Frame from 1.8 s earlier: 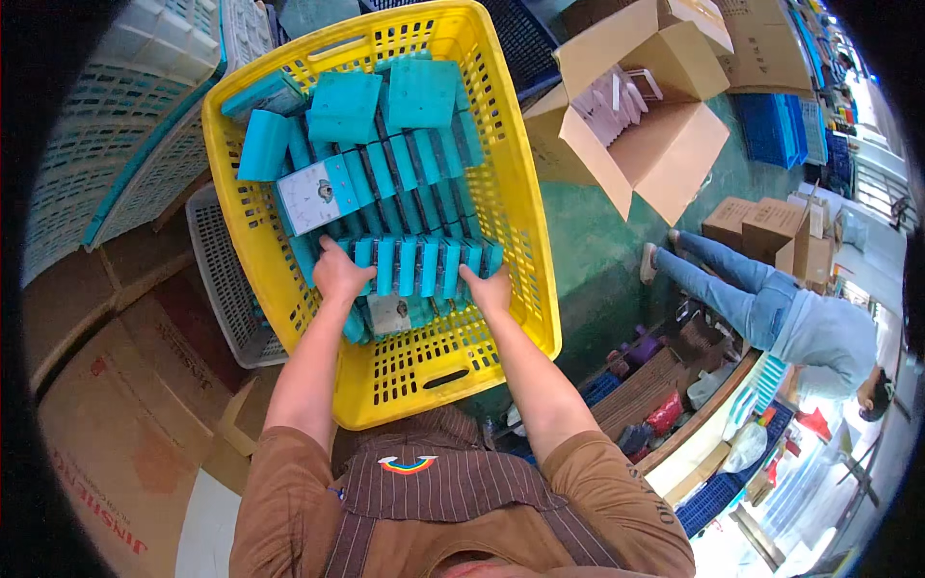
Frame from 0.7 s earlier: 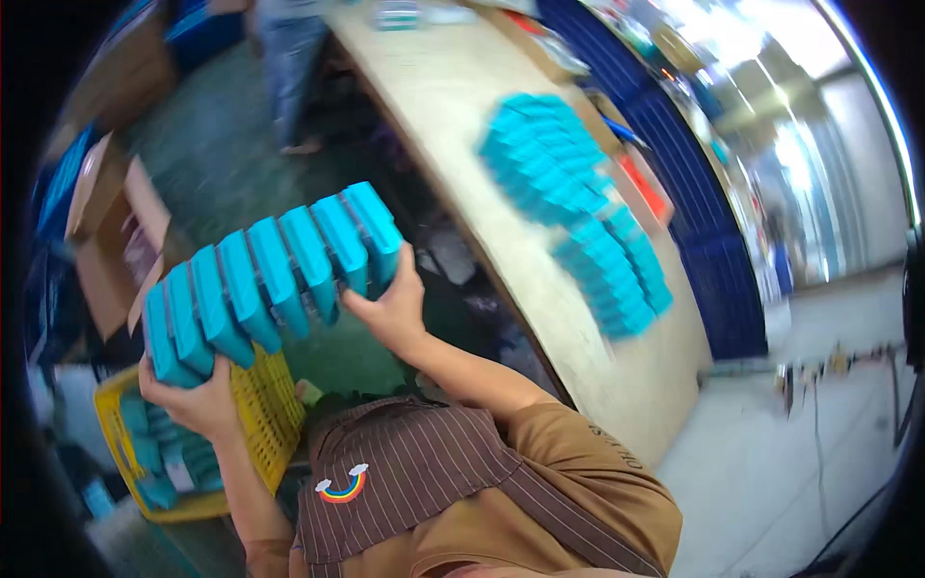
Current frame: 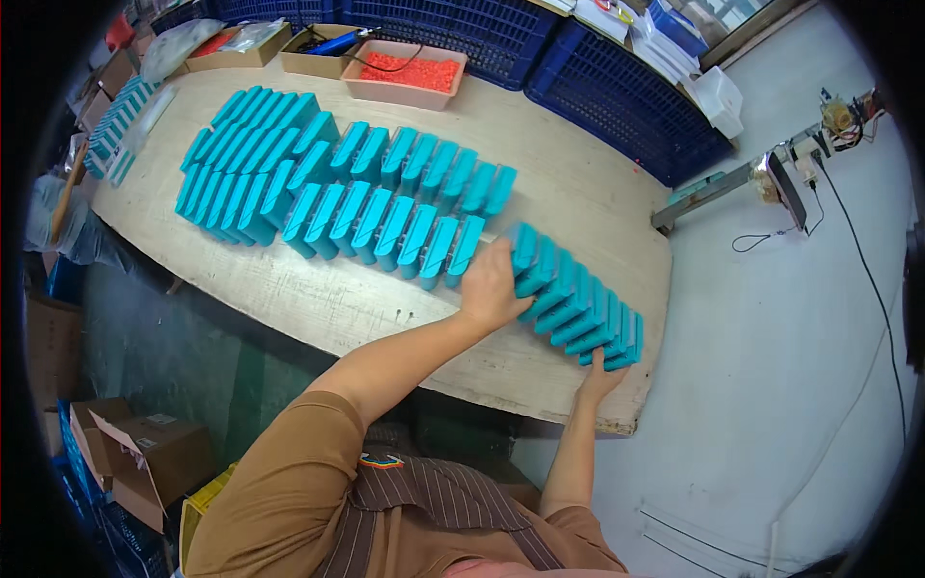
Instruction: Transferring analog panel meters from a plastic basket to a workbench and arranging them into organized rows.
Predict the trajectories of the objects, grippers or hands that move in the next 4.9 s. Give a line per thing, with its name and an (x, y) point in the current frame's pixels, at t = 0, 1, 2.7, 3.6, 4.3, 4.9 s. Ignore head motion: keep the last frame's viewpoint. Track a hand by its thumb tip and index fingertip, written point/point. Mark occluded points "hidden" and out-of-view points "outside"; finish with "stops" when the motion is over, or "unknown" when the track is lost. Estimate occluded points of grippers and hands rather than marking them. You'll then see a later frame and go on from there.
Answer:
row of teal panel meters: (575, 296) (552, 294) hidden hidden hidden hidden
teal panel meter: (293, 486) (293, 486) (293, 486) (233, 511) hidden hidden
teal panel meter: (257, 529) (257, 529) (257, 529) (257, 529) (257, 529) (256, 510)
left hand: (527, 295)/(507, 237) (314, 401)/(300, 381) (250, 555)/(243, 572) (259, 541)/(251, 553) (277, 522)/(284, 537) (268, 539)/(273, 547)
right hand: (600, 346)/(624, 343) (401, 330)/(400, 324) (228, 548)/(220, 538) (237, 514)/(228, 506) (267, 517)/(255, 504) (272, 501)/(256, 480)

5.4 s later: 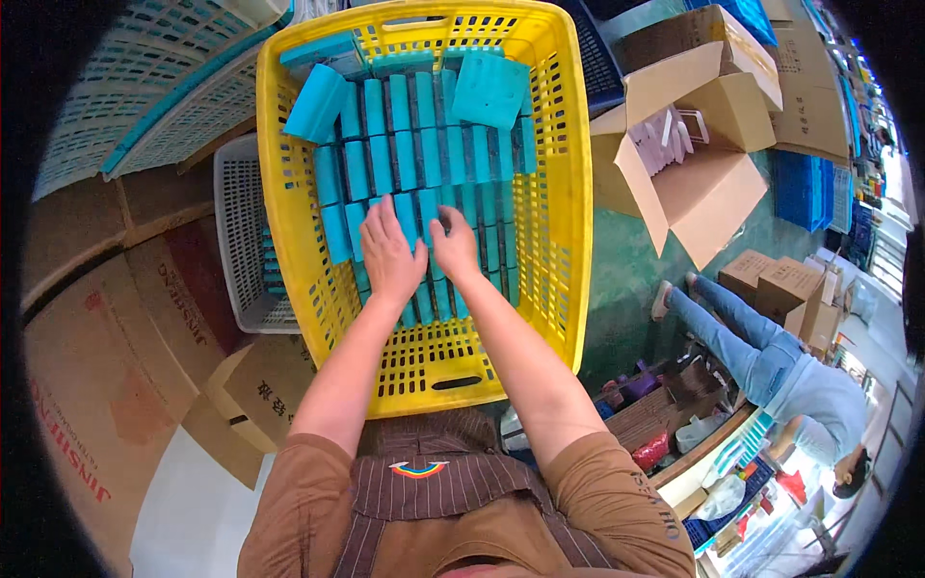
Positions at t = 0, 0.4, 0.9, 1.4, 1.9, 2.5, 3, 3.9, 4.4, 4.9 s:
row of teal panel meters: hidden hidden hidden hidden hidden hidden (401, 224) (446, 275) (582, 559) outside
teal panel meter: (488, 90) (476, 92) (502, 117) (521, 261) (498, 267) (513, 280) hidden hidden hidden hidden
teal panel meter: (315, 103) (325, 101) (314, 108) (468, 228) (475, 259) (483, 277) hidden hidden hidden hidden
teal panel meter: (429, 214) (423, 218) (423, 218) (423, 218) (423, 218) (486, 203) hidden hidden hidden hidden
left hand: (413, 236)/(378, 199) (355, 126)/(315, 79) (314, 119)/(290, 101) (465, 238)/(437, 224) (474, 269)/(457, 249) (475, 229)/(482, 217) (365, 241)/(315, 222) (390, 275)/(339, 243) (542, 510)/(552, 505) outside
right hand: (426, 223)/(439, 210) (473, 132)/(497, 64) (507, 169)/(531, 129) (519, 281)/(533, 263) (480, 284)/(504, 261) (479, 289)/(516, 284) (432, 230)/(481, 204) (478, 288)/(526, 263) (557, 541)/(592, 545) outside

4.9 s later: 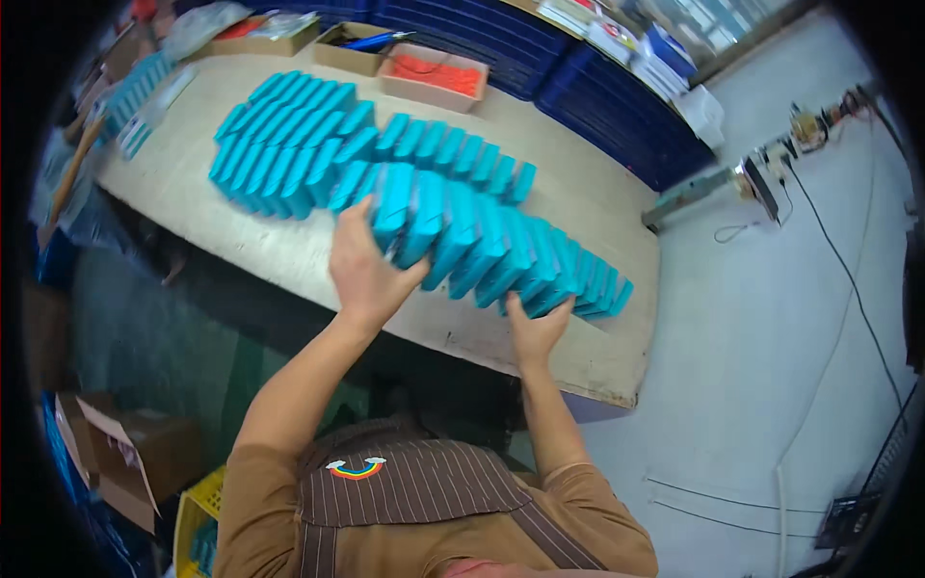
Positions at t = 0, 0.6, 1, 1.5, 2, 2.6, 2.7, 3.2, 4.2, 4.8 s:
row of teal panel meters: (470, 243) (589, 211) (584, 219) (473, 342) stops
row of teal panel meters: (225, 545) (225, 545) (225, 545) (225, 545) (225, 545) (225, 545) (229, 545) (230, 535) (240, 517) (186, 547)
left hand: (420, 250)/(371, 199) (558, 212)/(537, 179) (545, 234)/(539, 198) (232, 437)/(225, 433) (273, 545)/(278, 549) (245, 548)/(260, 564) (245, 546)/(263, 564) (248, 539)/(260, 560) (254, 531)/(260, 547) (219, 570)/outside
right hand: (510, 289)/(559, 274) (599, 250)/(630, 242) (606, 260)/(629, 250) (460, 208)/(461, 199) (178, 447)/(175, 443) (207, 524)/(193, 523) (210, 524)/(194, 521) (213, 509)/(193, 505) (235, 494)/(219, 468) (195, 525)/(165, 488)

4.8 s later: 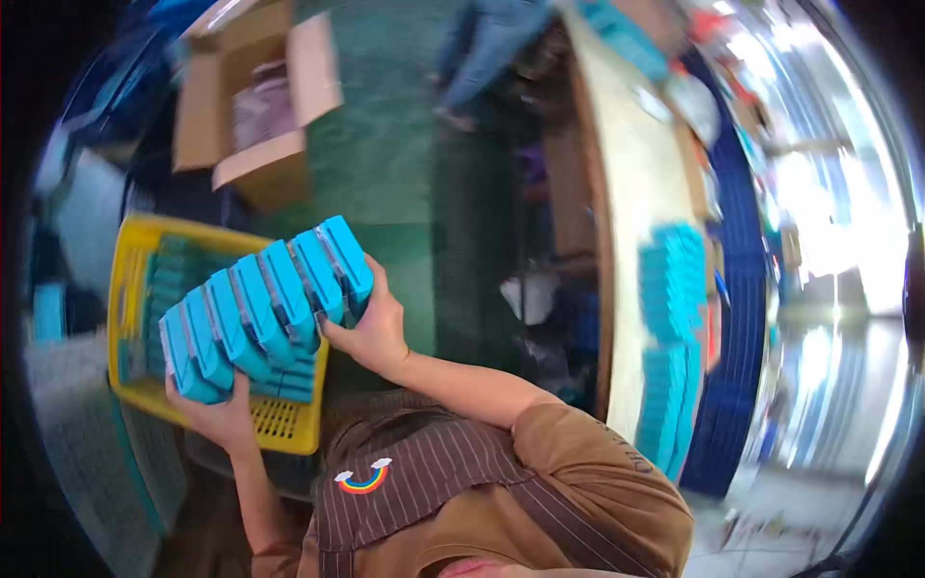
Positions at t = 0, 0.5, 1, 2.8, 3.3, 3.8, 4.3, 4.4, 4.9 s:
row of teal panel meters: (264, 308) (613, 464) (601, 517) hidden hidden hidden hidden hidden hidden
row of teal panel meters: (161, 298) (161, 298) (161, 298) (161, 298) (161, 298) (102, 250) (114, 255) (116, 259) (141, 266)
left hand: (231, 363)/(171, 363) (526, 407)/(546, 348) (551, 481)/(589, 452) (52, 317)/(44, 308) (108, 319)/(108, 310) (91, 287)/(83, 313) (97, 289)/(84, 311) (98, 291)/(84, 312) (109, 295)/(90, 308)
right hand: (326, 318)/(367, 251) (542, 457)/(576, 467) (538, 524)/(549, 539) (111, 247)/(116, 238) (138, 255)/(143, 250) (103, 218)/(97, 188) (120, 216)/(117, 187) (122, 222)/(119, 190) (140, 257)/(155, 227)

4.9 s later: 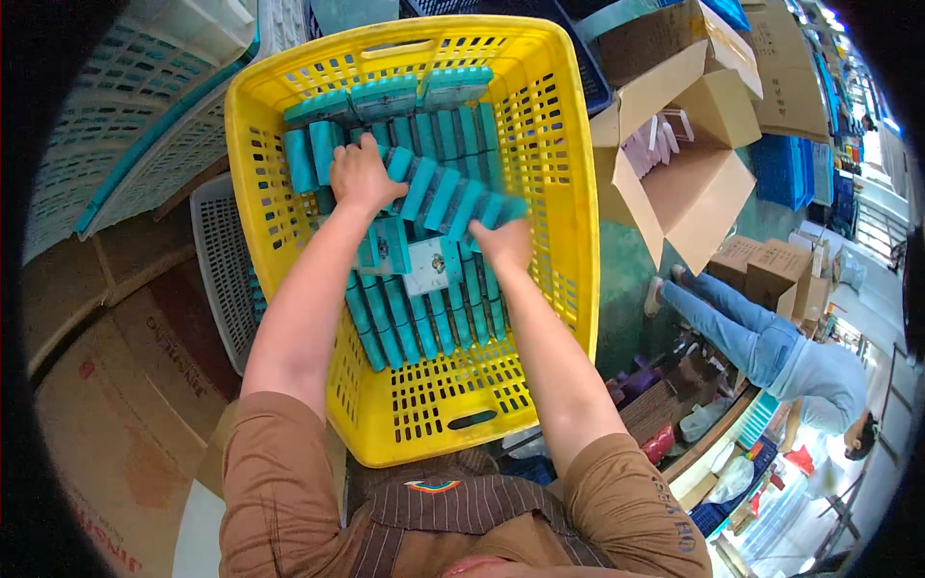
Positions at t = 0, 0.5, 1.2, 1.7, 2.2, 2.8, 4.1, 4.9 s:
row of teal panel meters: (444, 198) (446, 235) (638, 530) outside outside outside outside outside
teal panel meter: hidden hidden hidden hidden hidden hidden (724, 493) (775, 431)
left hand: (398, 186)/(359, 147) (402, 218)/(359, 170) (621, 478)/(680, 462) outside outside (470, 574)/(489, 565) (738, 471)/(737, 479) (767, 409)/(759, 435)
right hand: (468, 224)/(501, 215) (473, 262)/(521, 254) (588, 529)/(614, 539) outside outside outside (704, 494)/(692, 519) (698, 483)/(688, 521)

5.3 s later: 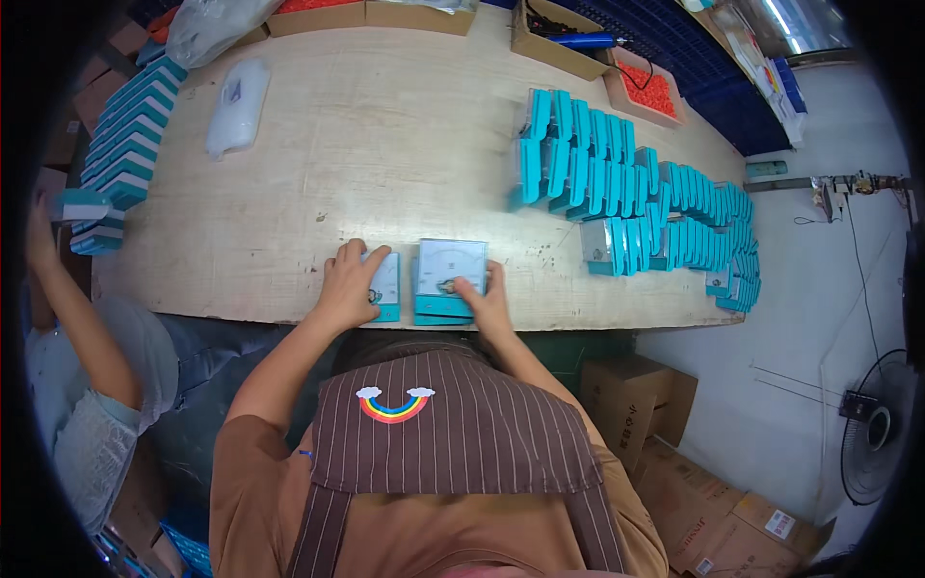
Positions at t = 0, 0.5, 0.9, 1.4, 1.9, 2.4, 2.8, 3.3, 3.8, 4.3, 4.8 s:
teal panel meter: (451, 270) (486, 287) stops
teal panel meter: (438, 309) (426, 288) stops
teal panel meter: (528, 171) (528, 171) (528, 171) (401, 160) (371, 217) stops
teal panel meter: (555, 168) (555, 168) (553, 166) (528, 162) (442, 213) (482, 227) stops
teal panel meter: (577, 176) (577, 176) (577, 164) (555, 157) (413, 233) (424, 225) stops
teal panel meter: (539, 114) (539, 114) (539, 114) (539, 114) (539, 114) (539, 114) (496, 104) (371, 155) (383, 151) stops
teal panel meter: (561, 116) (561, 116) (561, 116) (561, 116) (561, 116) (561, 116) (555, 110) (431, 138) (490, 158) (506, 136) (506, 136)
teal panel meter: (581, 123) (581, 123) (581, 123) (581, 123) (581, 123) (581, 123) (574, 112) (422, 175) (440, 149) stops
teal panel meter: hidden hidden hidden hidden hidden hidden hidden (587, 138) (587, 138) (575, 138) (377, 77)
pair of teal panel meters: hidden hidden hidden hidden hidden hidden hidden (619, 140) (619, 140) (601, 139) (538, 90)
left hand: (369, 305)/(384, 250) (365, 311)/(388, 255) (484, 202)/(482, 149) (382, 182)/(389, 128) (357, 245)/(379, 188) (449, 153)/(460, 103) (476, 127)/(478, 80) (358, 183)/(385, 131) (370, 178)/(401, 125) (569, 153)/(568, 112) (367, 92)/(384, 43)
right hand: (458, 280)/(480, 261) (494, 289)/(517, 275) (546, 172)/(590, 161) (526, 183)/(573, 151) (457, 215)/(468, 209) (553, 152)/(580, 136) (540, 125)/(590, 110) (438, 141)/(457, 142) (499, 171)/(528, 158) (604, 129)/(628, 132) (536, 92)/(567, 74)

